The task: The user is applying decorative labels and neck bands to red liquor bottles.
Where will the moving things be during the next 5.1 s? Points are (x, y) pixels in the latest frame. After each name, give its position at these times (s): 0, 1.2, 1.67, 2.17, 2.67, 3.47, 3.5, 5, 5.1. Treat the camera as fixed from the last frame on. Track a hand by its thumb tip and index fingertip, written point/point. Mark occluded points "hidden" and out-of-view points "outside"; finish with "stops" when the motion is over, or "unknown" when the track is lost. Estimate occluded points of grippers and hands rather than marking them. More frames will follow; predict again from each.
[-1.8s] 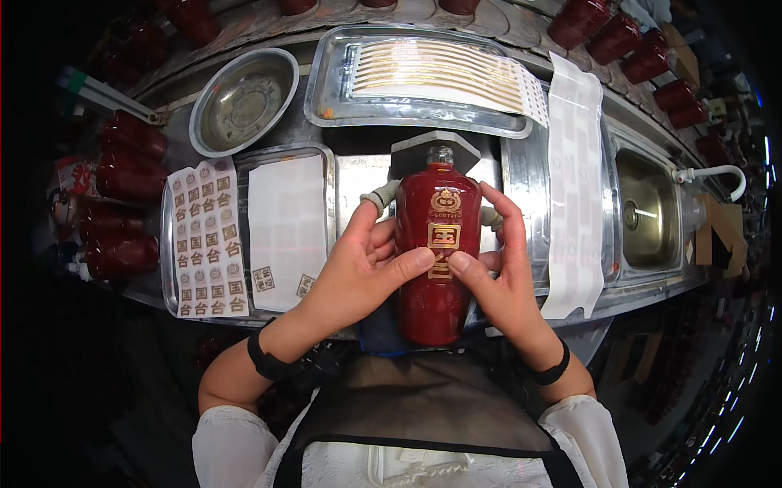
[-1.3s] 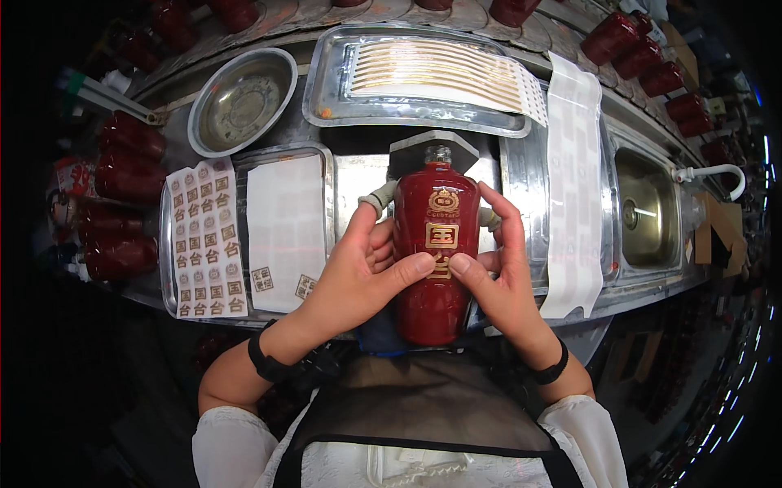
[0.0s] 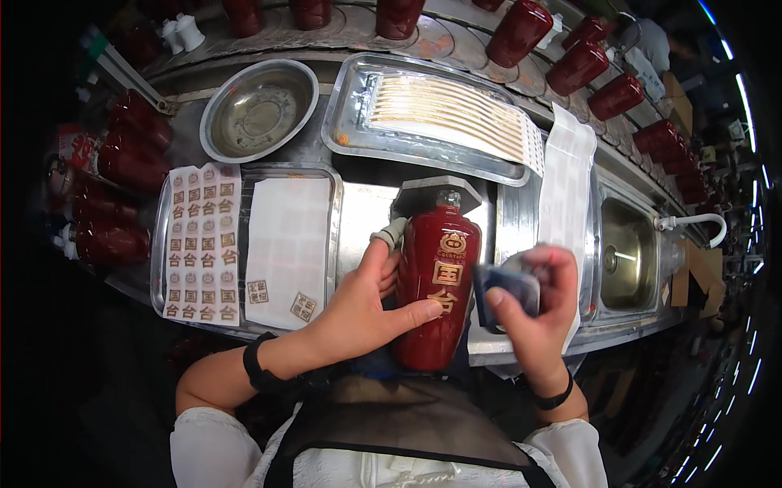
blue-grey scraper card: (507, 294) (471, 303) (467, 325) (508, 235) (424, 293) (511, 281) (514, 280) (497, 277) (498, 278)
left hand: (438, 306)/(413, 253) (413, 276)/(409, 214) (463, 229)/(444, 213) (441, 228)/(437, 207) (398, 248)/(397, 215) (425, 293)/(400, 226) (425, 293)/(400, 226) (434, 237)/(447, 205) (434, 239)/(445, 207)
right hand: (491, 296)/(517, 255) (464, 322)/(461, 311) (453, 327)/(467, 316) (493, 226)/(508, 215) (439, 327)/(438, 317) (496, 275)/(513, 269) (507, 261)/(523, 256) (489, 266)/(505, 259) (489, 268)/(507, 263)

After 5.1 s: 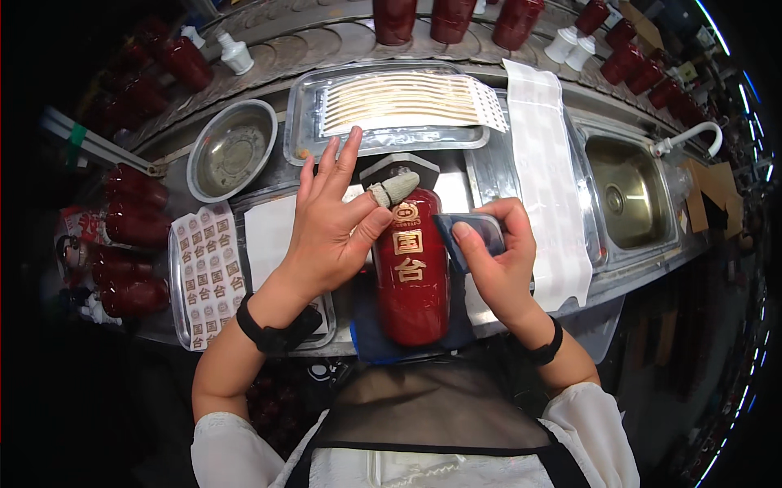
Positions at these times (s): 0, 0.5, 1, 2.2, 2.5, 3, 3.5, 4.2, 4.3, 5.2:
blue-grey scraper card: (469, 237) (471, 236) (468, 215) (446, 292) (558, 271) hidden hidden (594, 167) (597, 175) (609, 338)
long white cover paper strip: (546, 181) (546, 181) (546, 181) (546, 181) (546, 181) (552, 189) (553, 178) (558, 107) (569, 106) hidden
left hand: (388, 213)/(398, 184) (405, 305)/(416, 274) (383, 269)/(394, 231) (385, 296)/(395, 252) (349, 290)/(350, 243) (339, 282)/(337, 236) (318, 285)/(317, 242) (296, 276)/(296, 241) (296, 275)/(296, 240) (289, 265)/(298, 233)
right hand: (457, 228)/(475, 220) (459, 224)/(474, 215) (450, 213)/(464, 201) (449, 301)/(448, 286) (550, 241)/(554, 244) (532, 307)/(554, 291) (588, 253)/(593, 252) (598, 134)/(599, 130) (610, 130)/(609, 123) (622, 315)/(624, 320)

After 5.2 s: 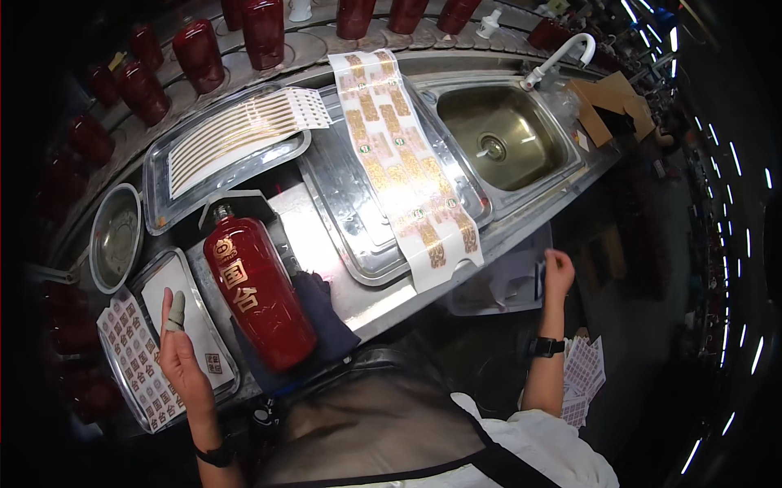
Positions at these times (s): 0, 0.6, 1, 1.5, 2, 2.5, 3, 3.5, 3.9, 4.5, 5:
blue-grey scraper card: (539, 281) (493, 268) (494, 229) hidden hidden hidden hidden (367, 312) (365, 307) hidden hidden
gold band label with green seal: (452, 207) (459, 204) (443, 192) (342, 373) (283, 322) (287, 320) stops
left hand: (175, 329)/(176, 297) (205, 339)/(201, 308) (212, 338)/(210, 308) (289, 377)/(310, 282) (240, 343)/(224, 304) (238, 336)/(222, 298) (236, 336)/(219, 297) unknown
right hand: (543, 254)/(549, 257) (484, 229)/(489, 234) (469, 182)/(478, 187) (375, 365)/(378, 355) (332, 292)/(341, 286) (334, 286)/(345, 282) (333, 285)/(343, 282) (331, 285)/(342, 280) (331, 280)/(335, 268) (290, 324)/(301, 255) (294, 326)/(301, 255)

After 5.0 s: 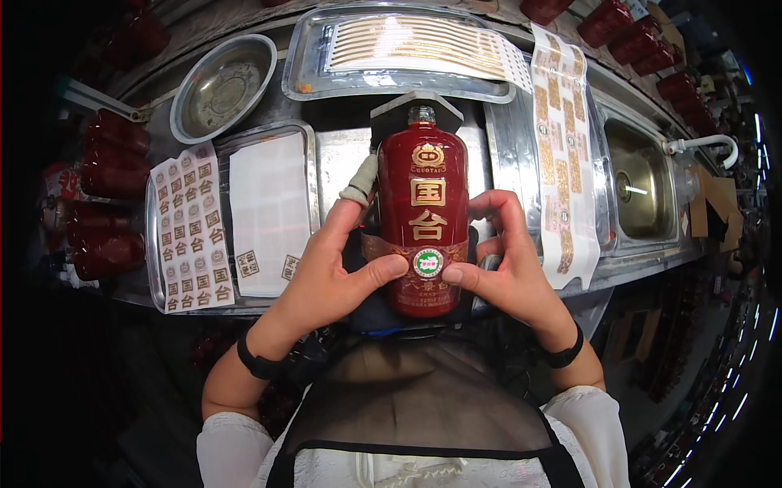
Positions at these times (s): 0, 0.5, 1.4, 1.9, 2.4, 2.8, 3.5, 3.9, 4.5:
left hand: (407, 266)/(371, 167) (407, 270)/(377, 185) (401, 256)/(375, 180) (420, 267)/(388, 204) (419, 279)/(385, 207) (410, 294)/(380, 196) (411, 294)/(386, 203) (412, 296)/(384, 200) (418, 272)/(378, 182)
right hand: (443, 274)/(472, 202) (448, 267)/(470, 205) (454, 254)/(464, 209) (454, 248)/(463, 209) (446, 279)/(463, 211) (450, 290)/(467, 211) (446, 299)/(469, 210) (448, 298)/(472, 209) (455, 274)/(468, 207)

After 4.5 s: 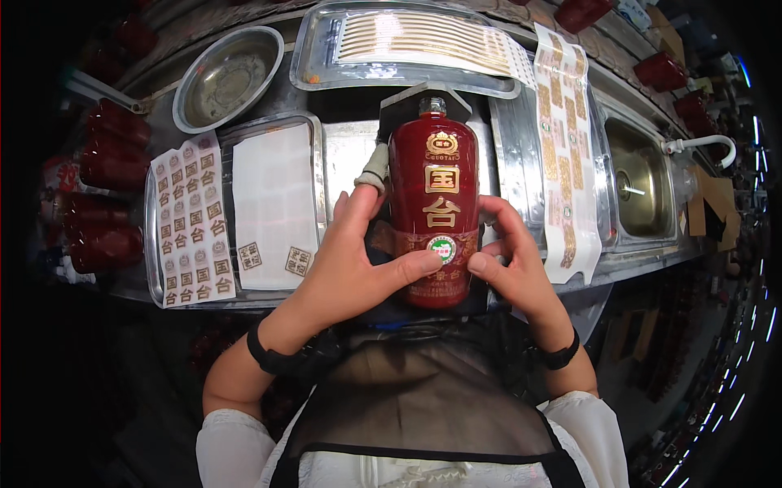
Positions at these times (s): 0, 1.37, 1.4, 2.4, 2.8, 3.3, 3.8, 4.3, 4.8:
blue-grey scraper card: hidden hidden hidden (524, 246) (512, 242) (471, 317) (393, 321) (468, 329) (513, 263)
left hand: (427, 262)/(386, 173) (422, 284)/(390, 189) (419, 283)/(388, 189) (431, 249)/(389, 165) (433, 250)/(402, 181) (409, 242)/(386, 178) (379, 250)/(358, 188) (425, 281)/(392, 187) (427, 244)/(389, 157)
right hand: (464, 264)/(475, 199) (456, 273)/(479, 205) (458, 272)/(479, 204) (527, 225)/(520, 203) (490, 242)/(503, 218) (481, 322)/(465, 308) (405, 345)/(396, 343) (461, 323)/(468, 310) (499, 248)/(513, 236)

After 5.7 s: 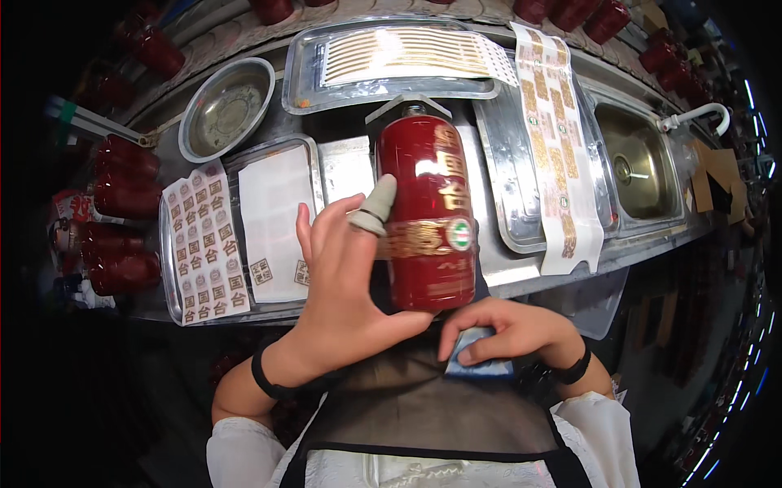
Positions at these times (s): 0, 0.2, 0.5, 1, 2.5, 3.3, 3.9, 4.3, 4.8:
blue-grey scraper card: (479, 354) (511, 306) hidden hidden hidden (465, 274) (460, 279) (498, 211) (471, 256)
gold band label with green seal: (445, 235) (425, 247) (424, 250) (426, 252) (434, 253) (433, 250) (439, 244) (437, 244) (430, 247)
left hand: (420, 307)/(388, 189) (428, 301)/(385, 199) (415, 246)/(377, 182) (414, 250)/(381, 181) (415, 253)/(382, 185) (407, 256)/(388, 203) (408, 238)/(392, 207) (407, 248)/(394, 206) (409, 289)/(408, 242)
right hand: (466, 360)/(442, 350) (494, 275)/(494, 284) (445, 249)/(470, 240) (441, 254)/(472, 240) (450, 249)/(472, 233) (450, 283)/(443, 260) (445, 275)/(443, 259) (472, 219)/(488, 199) (464, 261)/(464, 244)

